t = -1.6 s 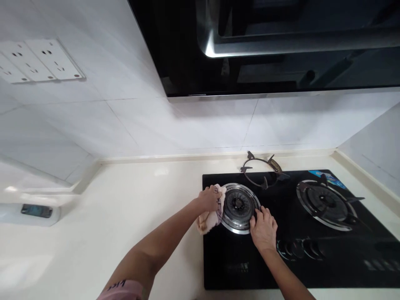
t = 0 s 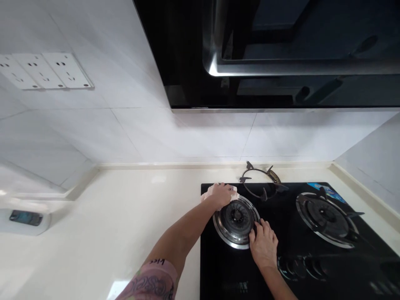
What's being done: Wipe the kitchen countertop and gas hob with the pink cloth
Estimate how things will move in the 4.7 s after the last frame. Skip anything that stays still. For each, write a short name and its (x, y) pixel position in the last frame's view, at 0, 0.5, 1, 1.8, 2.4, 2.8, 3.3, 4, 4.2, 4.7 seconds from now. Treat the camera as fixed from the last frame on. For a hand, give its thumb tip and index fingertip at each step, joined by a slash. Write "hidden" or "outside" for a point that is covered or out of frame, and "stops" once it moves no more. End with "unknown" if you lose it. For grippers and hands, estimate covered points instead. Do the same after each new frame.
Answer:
pink cloth: (220, 193) (225, 278) (234, 281) (260, 266) (273, 218) (264, 216) (281, 246) (223, 257) (215, 247) (233, 267)
left hand: (230, 199)/(235, 196) (235, 254)/(229, 232) (177, 230)/(177, 219) (168, 235)/(165, 222) stops
right hand: (254, 231)/(255, 224) (255, 231)/(256, 224) (247, 241)/(248, 231) (255, 236)/(253, 230) (244, 196)/(240, 196) (239, 196)/(235, 198) (251, 238)/(251, 224) (220, 234)/(216, 229) (227, 232)/(227, 227) (250, 255)/(246, 245)

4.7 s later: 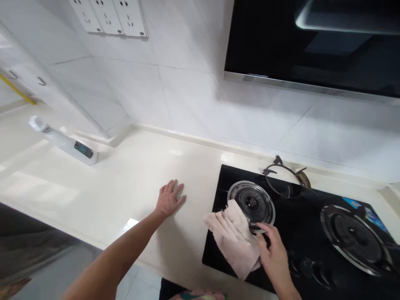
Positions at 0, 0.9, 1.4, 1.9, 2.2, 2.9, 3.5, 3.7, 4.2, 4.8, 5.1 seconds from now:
pink cloth: (236, 238) (227, 233) (258, 245) (265, 251) (259, 248) (223, 234) (230, 231) (237, 230) (235, 233) (249, 232) (248, 231)
right hand: (257, 235)/(254, 226) (231, 233)/(230, 217) (258, 252)/(257, 234) (246, 252)/(245, 254) (223, 232)/(218, 227) (277, 233)/(282, 242) (253, 232)/(254, 226) (270, 219)/(266, 215) (267, 231)/(269, 223) (265, 192)/(258, 189) (262, 189)/(255, 188)

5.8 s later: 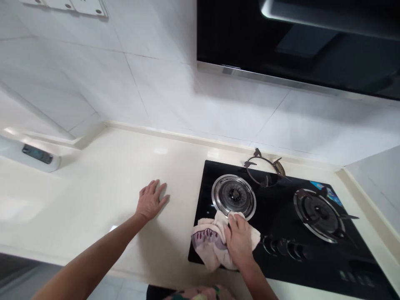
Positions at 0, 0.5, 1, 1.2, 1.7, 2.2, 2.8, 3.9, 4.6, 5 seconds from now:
pink cloth: (220, 240) (200, 231) (198, 208) (197, 218) (225, 241) (236, 226) (247, 203) hidden (253, 238) (209, 215)
right hand: (226, 225)/(228, 214) (200, 194)/(207, 184) (205, 175)/(215, 171) (202, 198)/(206, 189) (249, 227)/(247, 220) (242, 182)/(237, 182) (219, 180)/(216, 187) unknown

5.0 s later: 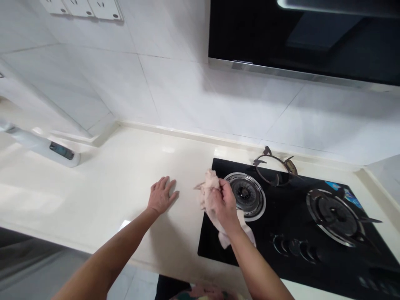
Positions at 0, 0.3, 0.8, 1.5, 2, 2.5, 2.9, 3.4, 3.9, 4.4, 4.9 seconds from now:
pink cloth: (219, 210) (217, 200) (224, 215) (209, 193) (205, 205) (255, 230) (287, 209) (261, 226) (275, 213) (264, 226) (257, 243)
right hand: (215, 188)/(211, 182) (235, 200)/(234, 192) (244, 230)/(242, 220) (210, 174)/(221, 169) (207, 209)/(209, 197) (282, 231)/(283, 221) (282, 193)/(291, 194) (253, 223)/(259, 213) (274, 202)/(284, 197) (256, 218)/(262, 213) (261, 213)/(260, 207)

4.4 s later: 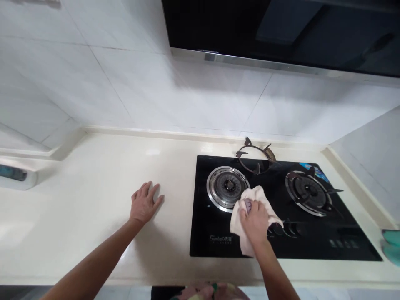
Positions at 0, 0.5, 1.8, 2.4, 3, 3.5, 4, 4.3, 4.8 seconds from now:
pink cloth: (251, 215) (246, 232) (254, 209) (240, 224) (240, 225) (240, 225) (212, 234) (222, 226) (255, 238)
right hand: (243, 209)/(248, 203) (247, 203)/(247, 197) (262, 187)/(266, 181) (248, 206)/(252, 200) unknown

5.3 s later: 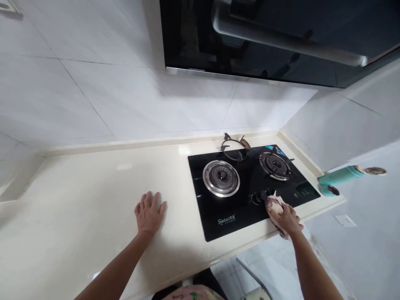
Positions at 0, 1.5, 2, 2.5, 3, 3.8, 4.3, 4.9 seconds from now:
pink cloth: (276, 210) (237, 195) (218, 233) (301, 217) (247, 221) (238, 205) (280, 188) (268, 194)
right hand: (270, 205)/(280, 203) (231, 197)/(237, 190) (224, 256)/(220, 238) (302, 207)/(308, 204) (248, 229)/(247, 216) (238, 215)/(238, 203) (276, 194)/(281, 185) (270, 195)/(267, 194)

